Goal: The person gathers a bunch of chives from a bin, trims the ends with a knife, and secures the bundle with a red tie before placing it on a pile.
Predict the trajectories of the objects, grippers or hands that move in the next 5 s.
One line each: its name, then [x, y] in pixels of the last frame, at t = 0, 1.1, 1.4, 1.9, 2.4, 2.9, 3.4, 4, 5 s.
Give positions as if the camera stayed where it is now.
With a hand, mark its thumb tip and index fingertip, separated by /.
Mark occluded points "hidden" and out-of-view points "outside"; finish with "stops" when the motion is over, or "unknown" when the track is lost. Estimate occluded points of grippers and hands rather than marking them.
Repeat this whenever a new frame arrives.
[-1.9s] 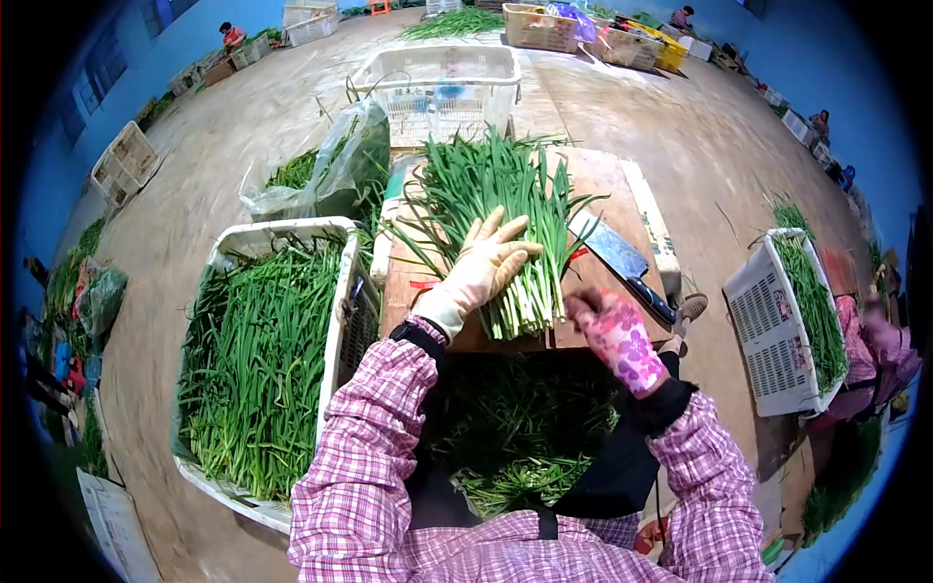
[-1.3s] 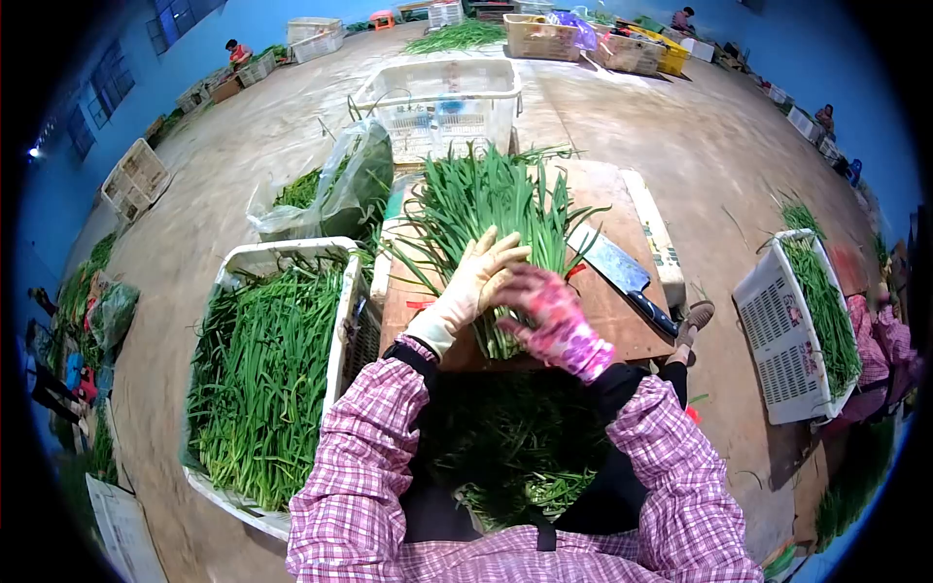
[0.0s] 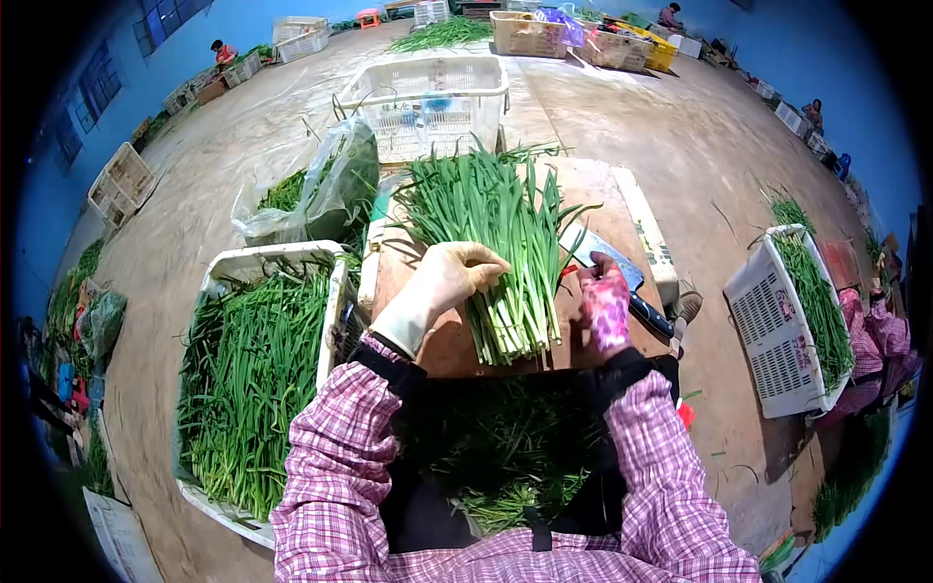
bunch of green chives: [496, 255] [459, 262] [440, 262] [443, 260] [450, 261] [452, 251] [450, 247] [455, 247] [448, 257]
red tie strip: [570, 270] hidden hidden hidden [516, 316] [518, 315] [522, 311] [518, 319] hidden
left hand: [500, 271]/[502, 270] [537, 270]/[536, 277] [545, 288]/[538, 285] [540, 266]/[533, 265] [540, 262]/[537, 262] [544, 263]/[536, 262] [549, 269]/[550, 262] [548, 274]/[540, 276] [525, 296]/[547, 256]
right hand: [574, 271]/[584, 258] [556, 265]/[553, 265] [542, 280]/[545, 277] [551, 284]/[556, 285] [547, 292]/[550, 294] [542, 297]/[550, 298] [548, 305]/[548, 300] [543, 303]/[546, 300] [542, 278]/[542, 276]

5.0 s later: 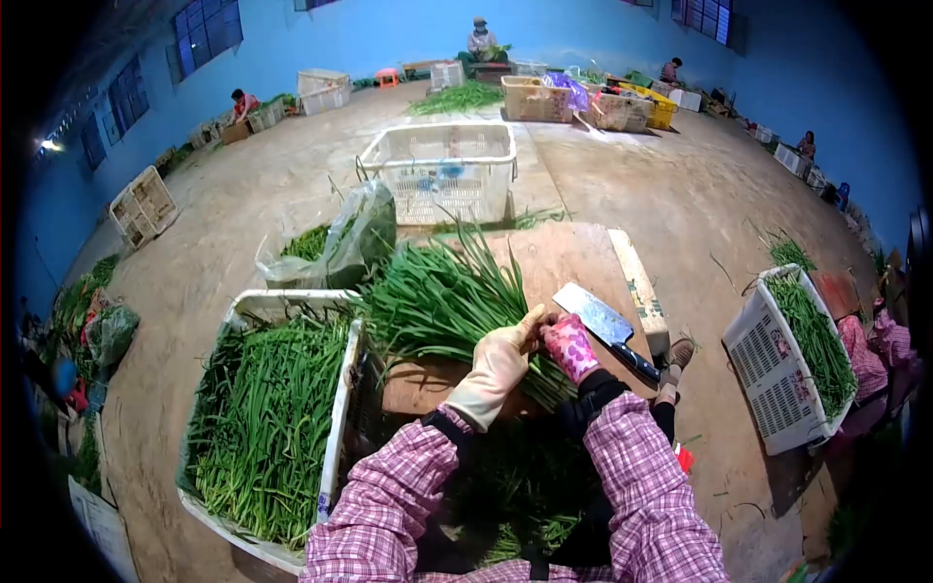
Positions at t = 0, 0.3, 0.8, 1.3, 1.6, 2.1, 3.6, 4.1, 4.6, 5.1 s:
red tie strip: hidden hidden [532, 339] [523, 344] [517, 359] [532, 339] hidden [520, 354] [543, 334] [535, 334]
left hand: [525, 343]/[543, 308] [530, 343]/[544, 312] [523, 351]/[542, 329] [517, 332]/[525, 316] [528, 329]/[543, 320] [522, 354]/[530, 289] [529, 352]/[533, 342] [537, 325]/[540, 317] [537, 337]/[532, 335] [524, 334]/[526, 323]
right hand: [540, 329]/[540, 328] [538, 330]/[540, 329] [543, 328]/[542, 326] [539, 333]/[546, 338] [532, 350]/[538, 349] [541, 332]/[551, 323] [542, 330]/[525, 318] [538, 344]/[539, 342] [551, 334]/[549, 333] [546, 329]/[548, 321]

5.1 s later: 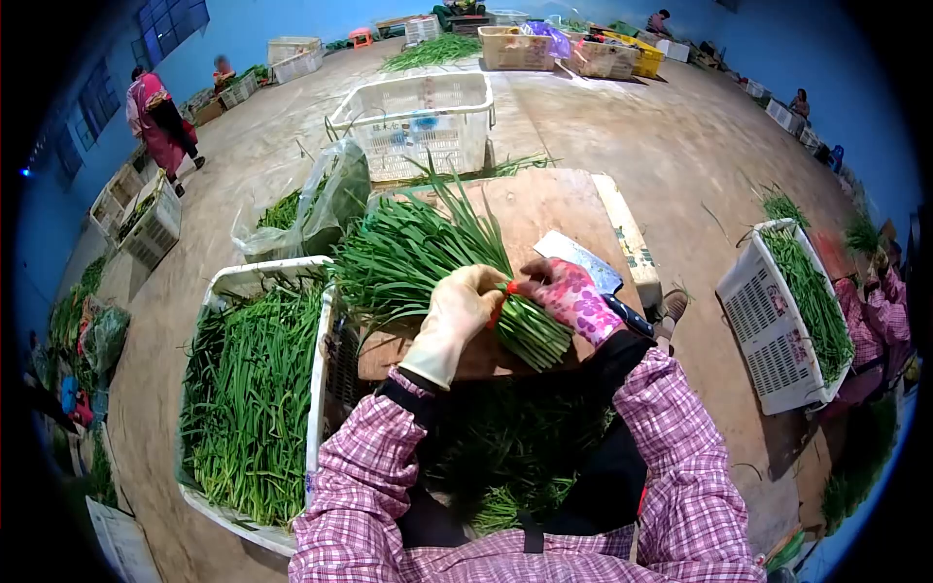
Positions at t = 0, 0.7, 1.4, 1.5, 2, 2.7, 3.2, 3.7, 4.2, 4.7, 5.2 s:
bunch of green chives: [437, 267] [443, 273] [436, 279] [437, 271] [419, 291] [419, 296] [418, 296] [426, 290] [423, 282] [404, 274] [417, 280]
cleaver with black handle: [590, 271] [586, 268] [619, 294] [617, 295] [576, 292] [540, 287] [530, 272] [538, 268] [588, 255] [612, 318] [614, 265]
chive stem trimmings: hidden hidden hidden hidden hidden hidden hidden [552, 295] [552, 295] [534, 422] hidden
left hand: [499, 291]/[500, 279] [497, 319]/[524, 263] [512, 331]/[540, 254] [516, 321]/[541, 244] [521, 313]/[511, 277] [521, 313]/[515, 288] [518, 294]/[515, 285] [524, 308]/[512, 290] [504, 317]/[516, 251] [485, 293]/[491, 209] [499, 318]/[512, 245]
right hand: [522, 285]/[525, 276] [603, 295]/[611, 282] [614, 349]/[626, 319] [609, 358]/[619, 332] [570, 349]/[581, 336] [557, 336]/[569, 355] [540, 329]/[549, 339] [549, 335]/[553, 335] [597, 294]/[606, 289] [621, 362]/[629, 356] [537, 310]/[538, 298]

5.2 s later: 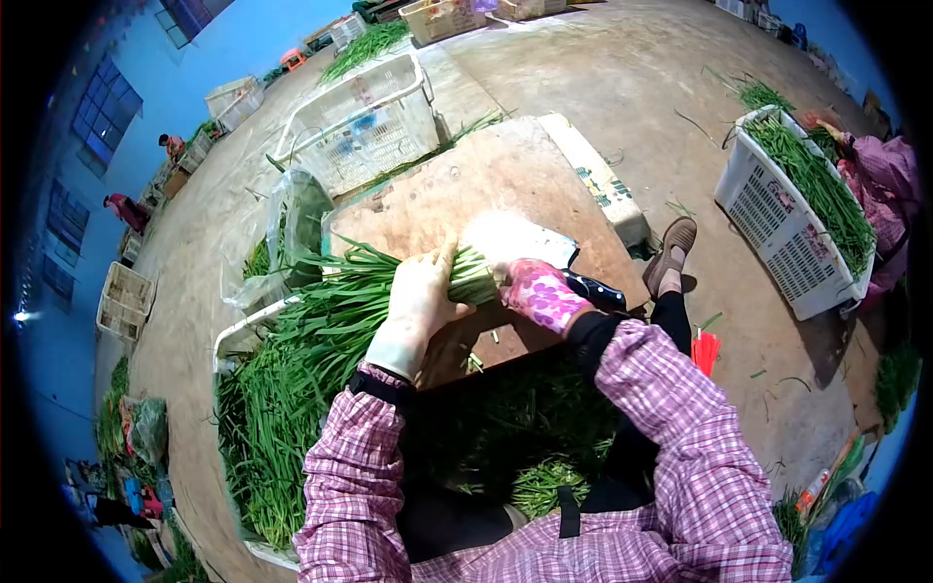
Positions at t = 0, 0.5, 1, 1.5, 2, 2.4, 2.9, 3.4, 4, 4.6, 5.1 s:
bunch of green chives: [364, 299] [364, 306] [377, 303] [375, 302] [374, 302] [372, 299] [376, 300] [361, 314] [363, 367] [423, 382] [424, 384]
red tie strip: hidden hidden hidden hidden hidden hidden hidden [426, 290] [455, 413] [479, 445] [472, 437]
left hand: [463, 310]/[450, 230] [464, 312]/[449, 234] [469, 312]/[474, 264] unknown
right hand: [502, 288]/[502, 274] [520, 272]/[514, 266] [487, 255]/[486, 252] [490, 251]/[491, 246] [482, 245]/[485, 245] [512, 235]/[513, 240] [546, 271]/[548, 250] [471, 308]/[442, 245] [517, 426]/[484, 410] [505, 393]/[509, 374] [554, 414]/[548, 407]

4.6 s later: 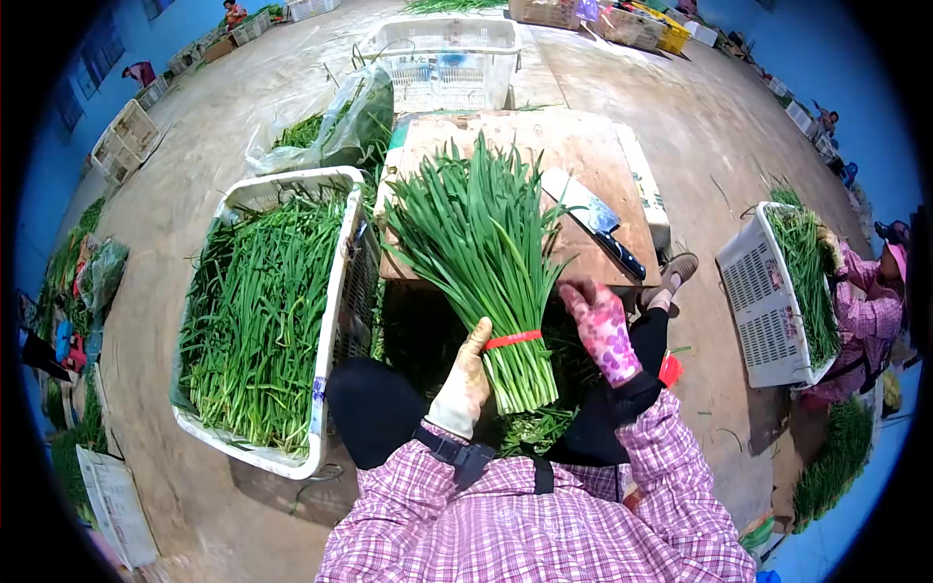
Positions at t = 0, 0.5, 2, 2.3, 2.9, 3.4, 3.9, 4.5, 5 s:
bunch of green chives: [485, 265] [480, 272] [459, 230] [498, 229] [572, 240] [794, 481] outside [694, 548] [782, 511]
red tie strip: [513, 340] [503, 336] [496, 359] [516, 383] [687, 345] [809, 531] outside [704, 549] [797, 499]
left hand: [486, 321]/[516, 320] [467, 317]/[518, 324] [479, 320]/[486, 292] [498, 318]/[494, 289] [539, 263]/[564, 245] [712, 424]/[715, 420] [669, 354]/[672, 354] [704, 500]/[749, 456] [727, 498]/[747, 455]
right hand: [560, 294]/[562, 283] [597, 322]/[588, 319] [526, 330]/[542, 292] [538, 311]/[548, 303] [591, 400]/[592, 388] [785, 495]/[792, 463] outside [691, 557]/[692, 551] [716, 517]/[756, 485]

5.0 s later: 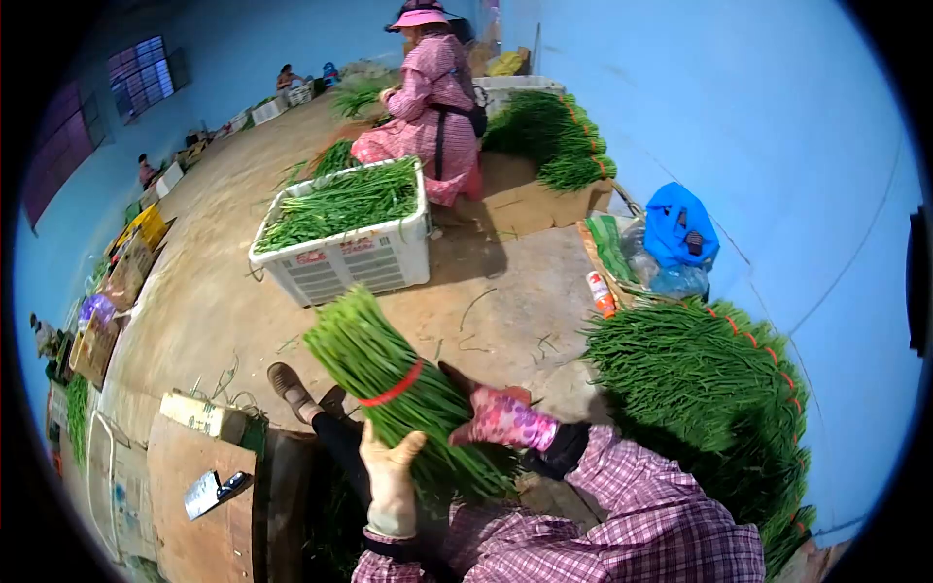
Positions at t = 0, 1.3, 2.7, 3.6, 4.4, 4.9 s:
bunch of green chives: [408, 408] [785, 470] [774, 465] stops
red tie strip: [394, 388] [812, 429] [808, 431] [808, 431] [808, 431] hidden
left hand: [426, 434]/[391, 398] [316, 380]/[309, 364] [333, 415]/[330, 397] [315, 417]/[316, 405] [332, 436]/[331, 421] [305, 434]/[306, 421]
right hand: [444, 450]/[445, 365] [762, 487]/[764, 485] [584, 461]/[582, 459] [796, 464]/[800, 456] [808, 459]/[809, 470] [532, 488]/[530, 488]

